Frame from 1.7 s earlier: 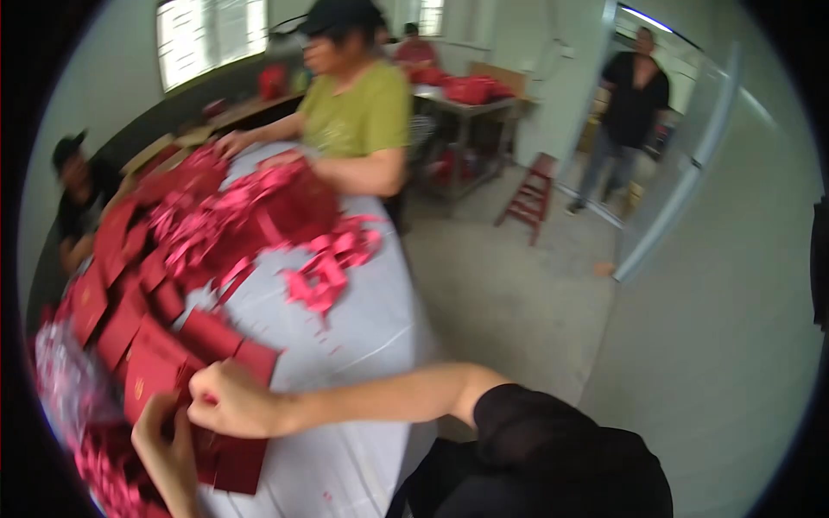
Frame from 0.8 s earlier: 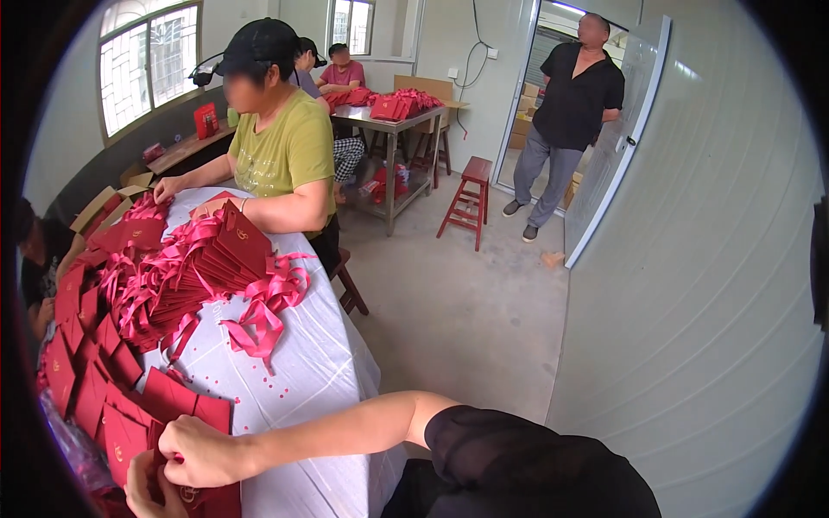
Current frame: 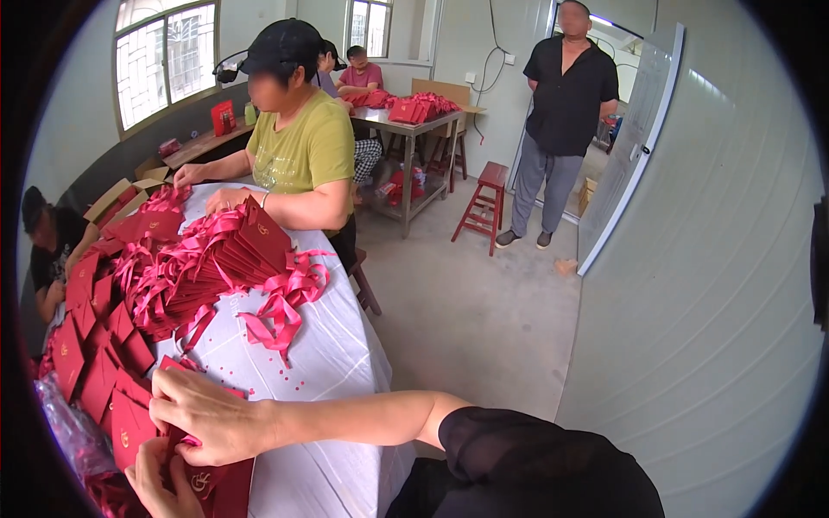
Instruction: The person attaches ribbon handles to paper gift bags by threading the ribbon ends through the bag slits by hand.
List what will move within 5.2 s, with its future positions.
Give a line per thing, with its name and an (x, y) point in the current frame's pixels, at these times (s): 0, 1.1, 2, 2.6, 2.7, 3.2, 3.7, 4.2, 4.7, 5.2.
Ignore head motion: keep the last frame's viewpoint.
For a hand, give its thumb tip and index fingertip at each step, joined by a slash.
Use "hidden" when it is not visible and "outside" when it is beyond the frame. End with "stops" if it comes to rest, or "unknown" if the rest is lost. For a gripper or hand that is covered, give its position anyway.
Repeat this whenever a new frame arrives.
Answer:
red paper gift bag with gold logo: (218, 486) (223, 465) (219, 475) (219, 467) (220, 467) (219, 471) (228, 478) (234, 474) (232, 479) (232, 459)
pink satin ribbon: (189, 442) (185, 438) (164, 393) (171, 390) (174, 394) (198, 456) (192, 449) (190, 443) (185, 443) (186, 431)
left hand: (170, 450)/(164, 441) (192, 460)/(178, 447) (191, 462)/(181, 454) (199, 459)/(193, 461) (195, 458)/(191, 460) (154, 453)/(158, 457) (144, 437)/(145, 448) (148, 440)/(143, 445) (166, 459)/(158, 463) (166, 444)/(162, 446)
right hand: (184, 446)/(174, 425) (191, 434)/(199, 428) (178, 424)/(174, 429) (181, 422)/(181, 429) (179, 423)/(182, 430) (167, 399)/(178, 411) (176, 412)/(181, 409) (175, 401)/(181, 401) (166, 408)/(174, 403) (170, 394)/(185, 396)

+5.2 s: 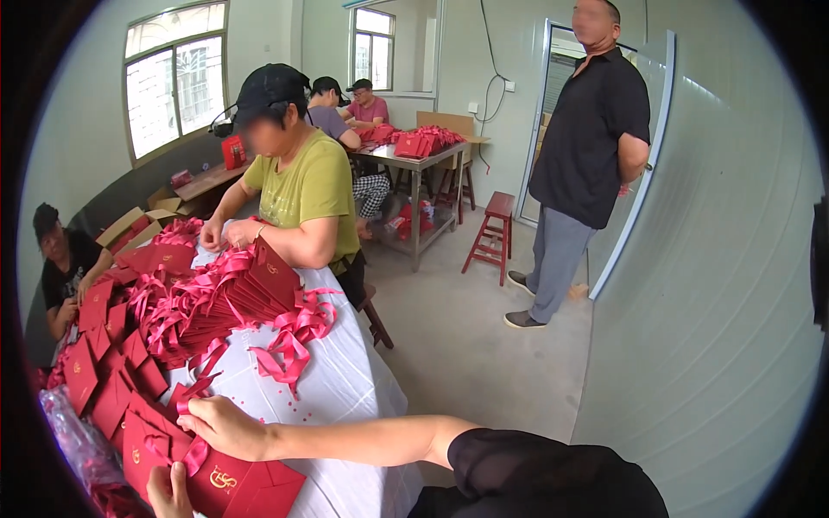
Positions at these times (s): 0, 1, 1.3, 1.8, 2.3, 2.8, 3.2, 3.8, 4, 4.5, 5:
red paper gift bag with gold logo: (240, 482) (250, 488) (262, 488) (264, 481) (228, 472) (242, 471) (208, 458) (261, 488) (249, 484) (227, 473) (224, 470)
pink satin ribbon: (196, 453) (213, 456) (193, 443) (197, 440) (193, 449) (196, 444) (177, 388) (193, 423) (194, 432) (202, 424) (210, 416)
left hand: (175, 464)/(172, 465) (205, 455)/(202, 461) (223, 457)/(209, 457) (217, 454)/(213, 464) (173, 456)/(181, 477) (178, 455)/(182, 475) (248, 474)/(154, 434) (204, 463)/(199, 457) (204, 467)/(198, 461) (178, 464)/(164, 437) (185, 479)/(177, 466)
right hand: (181, 418)/(196, 421) (183, 441)/(196, 443) (186, 434)/(194, 440) (188, 425)/(194, 425) (188, 411)/(207, 421) (186, 409)/(199, 418) (174, 411)/(174, 422) (192, 401)/(213, 404) (194, 424)/(209, 427) (199, 445)/(186, 433) (189, 387)/(185, 395)

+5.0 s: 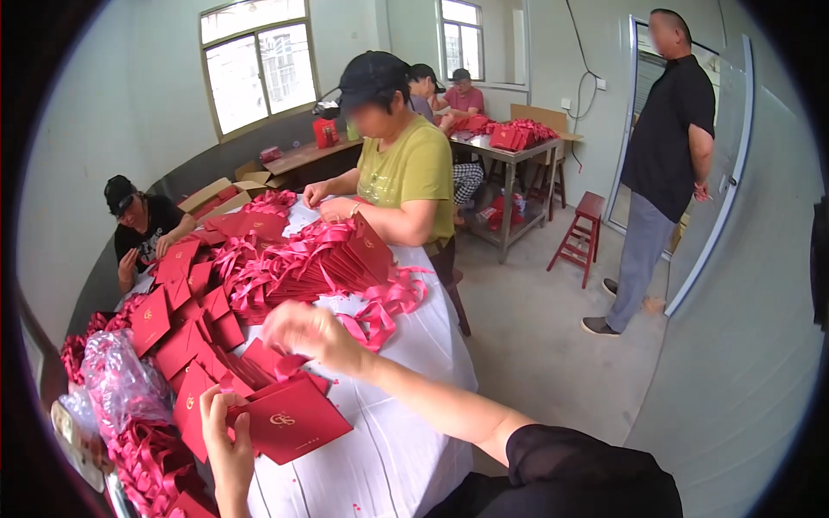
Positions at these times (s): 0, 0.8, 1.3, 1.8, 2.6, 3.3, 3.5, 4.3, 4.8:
red paper gift bag with gold logo: (288, 420) (294, 419) (290, 421) (288, 426) (285, 420) (281, 452) (261, 453) (270, 434) (264, 429)
pink satin ribbon: (288, 368) (291, 368) (289, 367) (294, 377) (277, 365) (220, 440) (208, 435) hidden hidden
pink satin ribbon: hidden hidden (380, 318) (354, 321) (273, 328) (345, 377) (315, 386) (429, 267) (268, 442)
left hand: (244, 422)/(240, 409) (247, 421)/(240, 413) (237, 415)/(235, 409) (239, 421)/(232, 418) (236, 424)/(229, 414) (238, 457)/(230, 448) (223, 463)/(219, 449) (225, 443)/(230, 432) (233, 448)/(227, 433)
right hand: (277, 336)/(270, 344) (485, 158)/(461, 155) (391, 316)/(386, 311) (337, 324)/(346, 320) (257, 333)/(260, 330) (217, 384)/(217, 382) (230, 400)/(223, 389) (391, 133)/(383, 126) (249, 441)/(254, 440)

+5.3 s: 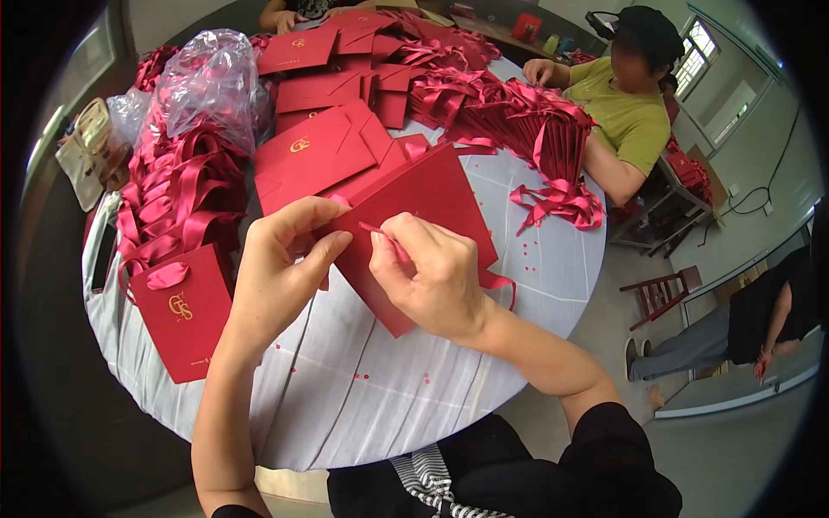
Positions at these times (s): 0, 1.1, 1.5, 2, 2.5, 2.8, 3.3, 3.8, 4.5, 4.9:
red paper gift bag with gold logo: (412, 231) (427, 207) (435, 213) (406, 255) (411, 262) (415, 245) (361, 282) (381, 239) (409, 260) (383, 234)
pink satin ribbon: (404, 253) (480, 300) (476, 274) (445, 276) (424, 292) (397, 268) (354, 207) (397, 246) (528, 221) (380, 229)
left hand: (347, 235)/(347, 217) (341, 242)/(356, 214) (334, 245)/(341, 222) (342, 244)/(319, 201) (370, 273)/(357, 258) (369, 255)/(357, 232) (324, 234)/(320, 217) (314, 220)/(319, 206) (379, 219)/(373, 212) (361, 176)/(363, 169)
right hand: (380, 236)/(390, 238) (347, 237)/(362, 252) (339, 249)/(365, 205) (347, 225)/(360, 221) (354, 210)/(361, 216) (321, 109)/(323, 128) (361, 217)/(394, 215) (443, 268)/(437, 271) (574, 217)/(578, 203) (454, 171)/(429, 178)

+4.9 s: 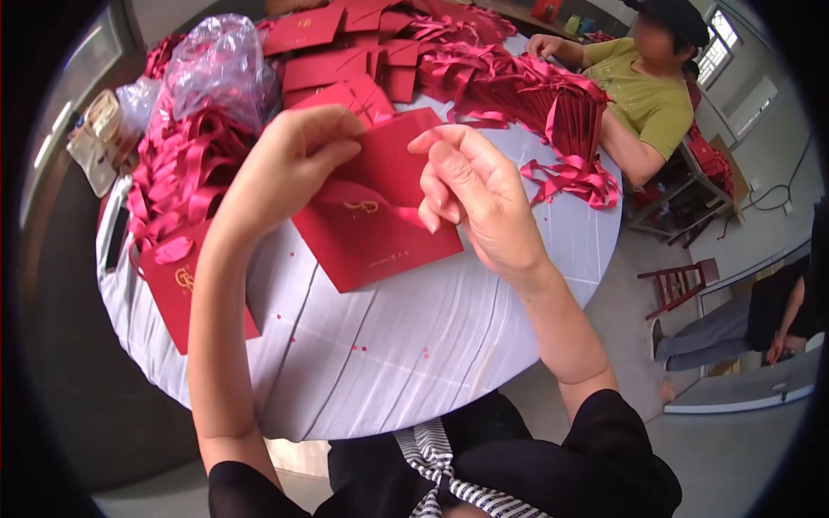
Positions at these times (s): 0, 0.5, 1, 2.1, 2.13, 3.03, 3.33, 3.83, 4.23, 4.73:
red paper gift bag with gold logo: (378, 207) (380, 214) (391, 219) (434, 226) (427, 229) (429, 227) (432, 233) (436, 226) stops
pink satin ribbon: (369, 201) (377, 210) (393, 216) (447, 217) (450, 224) (437, 152) (445, 135) (435, 145) (449, 135) (456, 124)
left hand: (356, 150)/(359, 143) (376, 154)/(384, 142) (385, 162)/(391, 150) (411, 193)/(420, 173) (417, 190)/(425, 172) (421, 195)/(424, 174) (418, 194)/(423, 177) (436, 208)/(422, 169) (424, 205)/(420, 173) (416, 189)/(416, 172)
right hand: (444, 140)/(420, 149) (416, 165)/(415, 204) (414, 174)/(430, 218) (446, 183)/(448, 165) (446, 186)/(445, 171) (440, 92)/(430, 109) (470, 69)/(456, 78) (458, 102)/(426, 131) (448, 142)/(443, 129) (443, 158)/(442, 147)

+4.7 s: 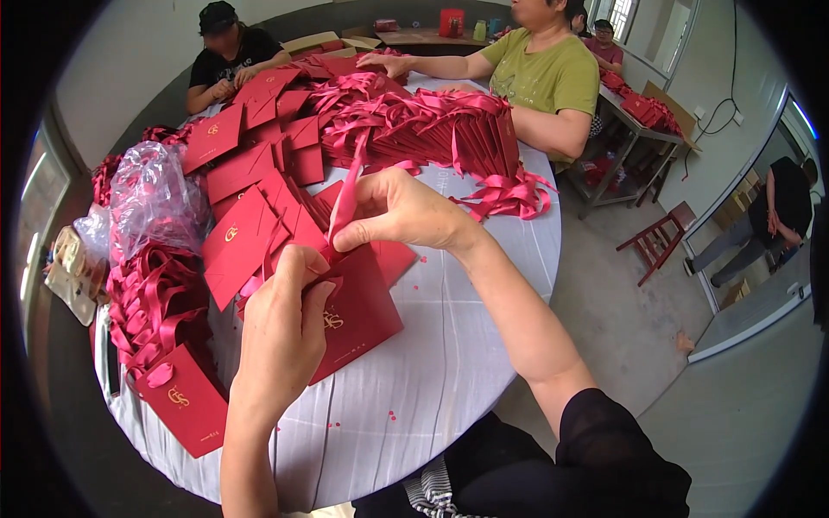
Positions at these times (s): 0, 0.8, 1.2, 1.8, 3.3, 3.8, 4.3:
pink satin ribbon: (343, 210) (321, 214) (324, 258) (314, 230) (330, 239) (323, 306) (336, 299)
left hand: (324, 285)/(316, 272) (331, 280)/(315, 269) (326, 287)/(311, 277) (334, 280)/(318, 272) (322, 282)/(313, 279) (255, 275)/(265, 287) (281, 262)/(280, 269)
right hand: (340, 247)/(338, 236) (315, 217)/(332, 211) (403, 119)/(395, 150) (323, 236)/(312, 238) (319, 224)/(336, 248) (346, 213)/(345, 231) (339, 219)/(343, 236)

